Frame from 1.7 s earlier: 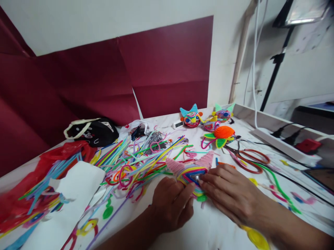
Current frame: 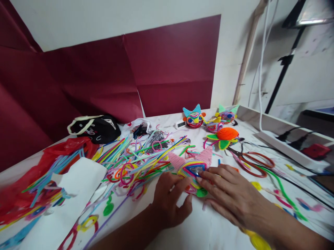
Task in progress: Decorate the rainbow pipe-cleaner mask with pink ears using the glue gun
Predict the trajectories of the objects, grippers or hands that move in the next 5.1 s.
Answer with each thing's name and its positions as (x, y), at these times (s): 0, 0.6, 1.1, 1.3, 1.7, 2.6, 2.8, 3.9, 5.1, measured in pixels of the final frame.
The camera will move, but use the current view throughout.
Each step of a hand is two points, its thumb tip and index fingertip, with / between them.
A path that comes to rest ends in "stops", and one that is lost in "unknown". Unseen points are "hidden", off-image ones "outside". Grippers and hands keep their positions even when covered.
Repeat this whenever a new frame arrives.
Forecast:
left hand: (187, 194)/(191, 180) (168, 164)/(167, 152) (173, 169)/(175, 152) (174, 168)/(172, 151) (179, 170)/(173, 152) (181, 175)/(175, 155) (184, 178)/(175, 155) (189, 184)/(181, 158) (155, 162)/(152, 151)
right hand: (208, 199)/(197, 183) (210, 203)/(200, 189) (210, 206)/(199, 191) (211, 205)/(199, 191) (211, 207)/(198, 191) (214, 204)/(202, 190) (215, 203)/(204, 190) (227, 169)/(223, 159) (232, 163)/(226, 159)

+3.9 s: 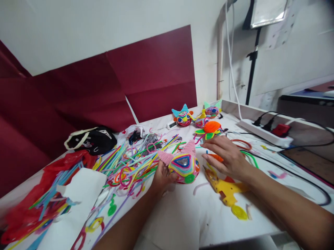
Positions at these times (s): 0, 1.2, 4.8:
left hand: (176, 174)/(171, 155) (146, 161)/(144, 151) unknown
right hand: (205, 156)/(201, 149) (209, 151)/(204, 149) (205, 102)/(214, 118)

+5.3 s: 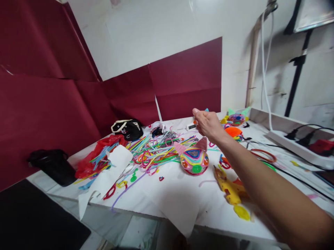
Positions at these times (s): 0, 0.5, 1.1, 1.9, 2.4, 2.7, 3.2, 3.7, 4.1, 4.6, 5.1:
right hand: (192, 107)/(198, 123) (201, 131)/(201, 133) (216, 123)/(207, 127) unknown

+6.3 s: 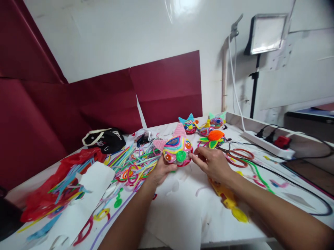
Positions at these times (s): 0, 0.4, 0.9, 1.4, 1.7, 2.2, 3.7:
left hand: (179, 167)/(176, 148) (175, 164)/(173, 148) (173, 162)/(168, 145) (172, 161)/(168, 145) (172, 161)/(168, 145) (174, 160)/(168, 145) (172, 160)/(169, 148)
right hand: (190, 155)/(195, 160) (188, 155)/(191, 155) (189, 153)/(191, 148) (189, 154)/(189, 147) (188, 157)/(189, 146) (186, 159)/(190, 149) (194, 154)/(193, 144)

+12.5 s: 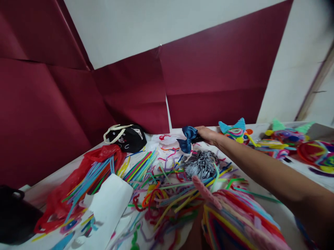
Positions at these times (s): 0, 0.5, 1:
dark blue ribbon bow: (189, 138) (179, 138) (172, 148)
right hand: (186, 130)/(184, 130) (179, 133)/(178, 133) (173, 147)/(172, 145)

